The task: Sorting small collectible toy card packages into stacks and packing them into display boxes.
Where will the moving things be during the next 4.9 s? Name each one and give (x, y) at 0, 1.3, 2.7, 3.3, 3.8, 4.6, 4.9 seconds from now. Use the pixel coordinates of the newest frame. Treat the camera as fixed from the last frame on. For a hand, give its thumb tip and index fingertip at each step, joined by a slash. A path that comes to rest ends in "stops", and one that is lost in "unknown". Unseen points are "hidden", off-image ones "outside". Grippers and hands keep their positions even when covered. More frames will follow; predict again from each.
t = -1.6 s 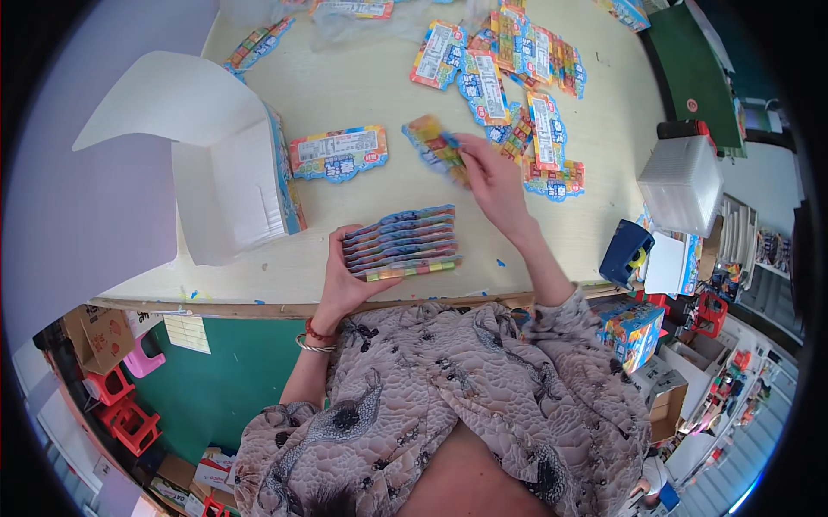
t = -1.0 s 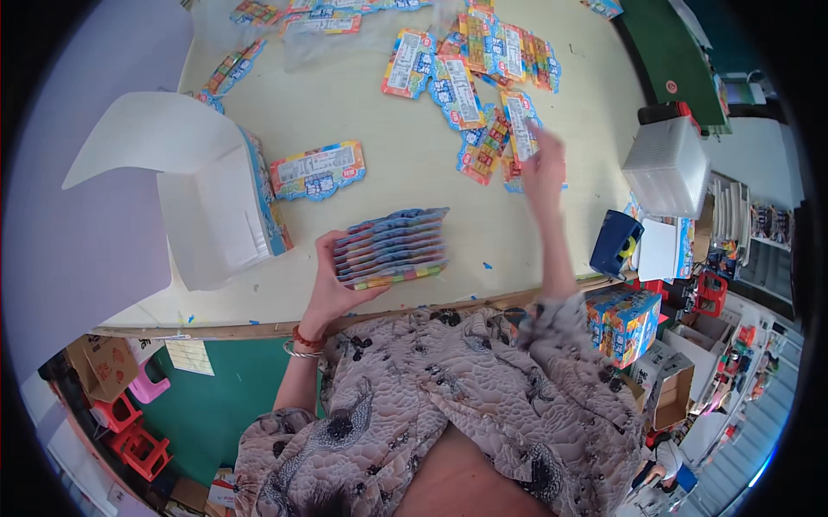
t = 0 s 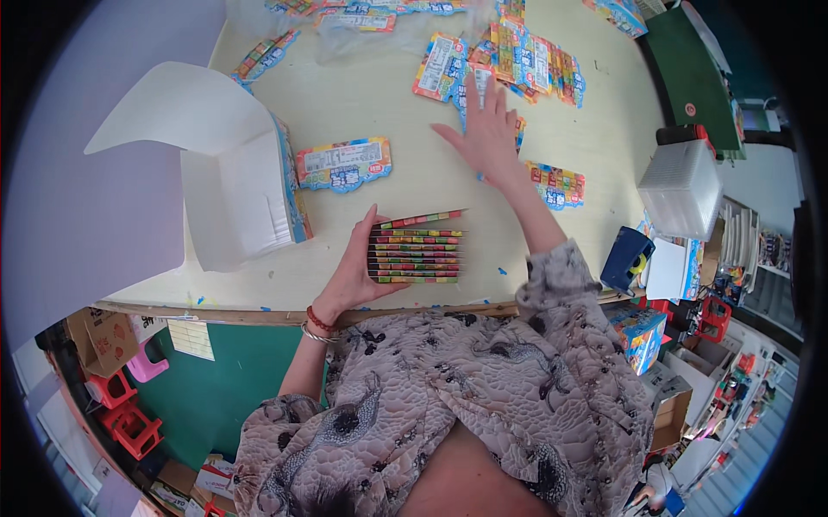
colorful card package: (440, 66) (440, 66) (413, 145) hidden hidden hidden hidden
right hand: (449, 120)/(468, 86) (471, 209)/(466, 176) (448, 132)/(432, 128) (426, 197)/(414, 198) (495, 237)/(467, 188) (480, 219)/(460, 195) (471, 232)/(460, 197)

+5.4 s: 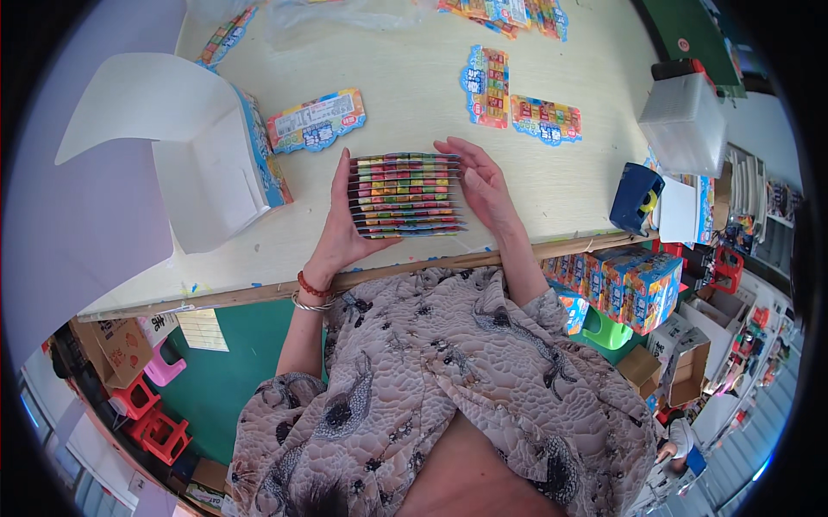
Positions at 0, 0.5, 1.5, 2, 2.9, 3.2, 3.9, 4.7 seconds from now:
right hand: (468, 172)/(449, 139) (463, 173)/(450, 139) (455, 177)/(458, 163) (464, 140)/(455, 138) (455, 159)/(447, 142) (464, 183)/(460, 147) (458, 180)/(459, 148) (456, 172)/(458, 142)

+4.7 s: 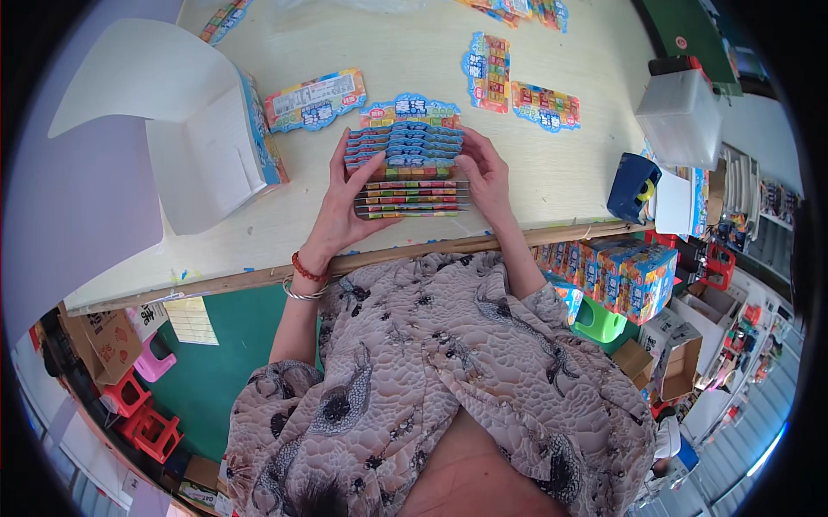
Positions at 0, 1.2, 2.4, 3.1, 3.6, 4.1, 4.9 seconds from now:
thick stack of card packages: (408, 169) (408, 170) (407, 194) (186, 162) (235, 132) (279, 109) (319, 126)
open cardboard display box: (212, 150) (212, 150) (212, 150) (212, 150) (212, 150) (276, 84) (302, 93)
left hand: (398, 218)/(383, 152) (398, 217)/(384, 151) (389, 230)/(361, 155) (196, 224)/(137, 161) (226, 191)/(173, 122) (270, 162)/(221, 90) (320, 178)/(274, 108)
right hand: (456, 155)/(458, 126) (466, 205)/(458, 124) (437, 224)/(447, 155) (251, 187)/(201, 91) (296, 167)/(257, 73) (339, 145)/(310, 42) (365, 142)/(345, 111)

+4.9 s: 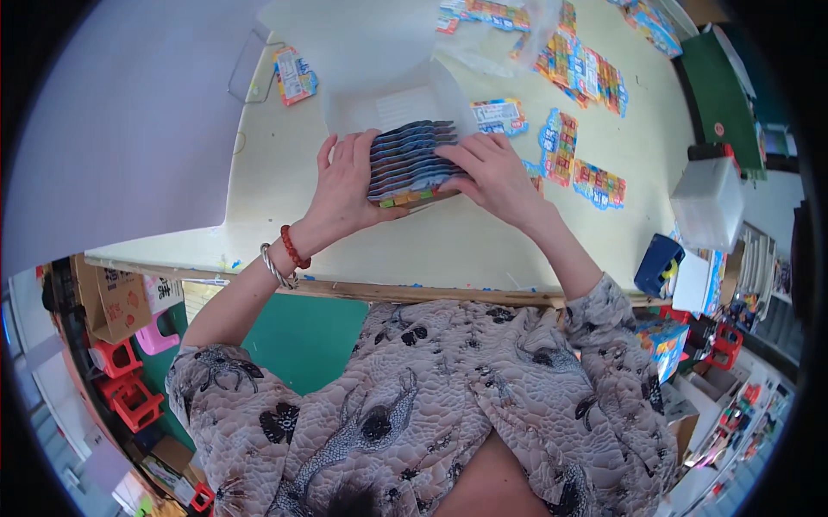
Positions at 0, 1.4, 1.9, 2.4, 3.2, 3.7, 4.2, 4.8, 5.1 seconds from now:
thick stack of card packages: (413, 163) (430, 174) (356, 187) (377, 176) (358, 181) stops
open cardboard display box: (399, 127) (402, 124) (323, 152) (329, 145) (325, 161) stops
loose pile of card packages: (576, 69) (576, 69) (576, 69) (576, 69) (563, 114) (534, 179) (547, 178) (558, 178) (558, 178)
small bunch of card packages: (612, 87) (612, 87) (612, 87) (611, 82) (619, 105) (613, 127) (606, 155) (603, 158) (620, 152)
colorful card package: (567, 18) (567, 18) (567, 18) (567, 18) (578, 44) (589, 94) stops
colorful card package: hidden hidden hidden hidden (524, 61) (540, 48) (545, 93) stops
left hand: (401, 210)/(378, 134) (398, 226)/(397, 130) (340, 236)/(319, 158) (390, 216)/(381, 141) (554, 117)/(542, 82) (544, 89)/(533, 64) (551, 149)/(550, 121) (569, 142)/(576, 122) (560, 116)/(559, 93)
right hand: (450, 188)/(441, 156) (456, 144)/(467, 122) (371, 133)/(375, 99) (591, 78)/(602, 76) (554, 61)/(555, 47) (610, 108)/(624, 101) (602, 163)/(629, 149) (604, 162)/(627, 150) (619, 162)/(642, 151)

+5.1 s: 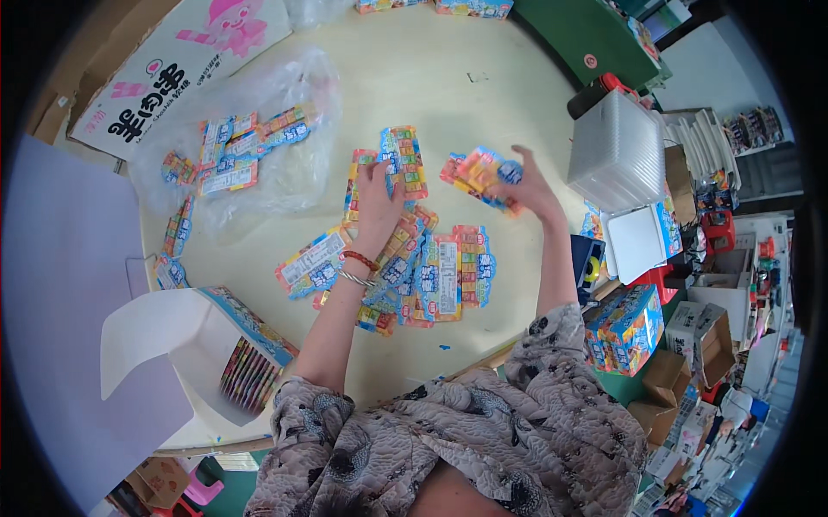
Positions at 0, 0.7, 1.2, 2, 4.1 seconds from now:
small bunch of card packages: (484, 178) (479, 191) (436, 178) (428, 146) (389, 351)
colorful card package: (362, 181) (367, 172) (386, 160) (409, 144) (389, 363)
left hand: (402, 185)/(389, 162) (389, 192)/(349, 168) (399, 186)/(374, 150) (422, 142)/(388, 145) (382, 368)/(367, 345)
right hand: (487, 190)/(512, 154) (483, 211)/(490, 165) (458, 173)/(417, 142) (433, 141)/(427, 138) (444, 270)/(460, 230)

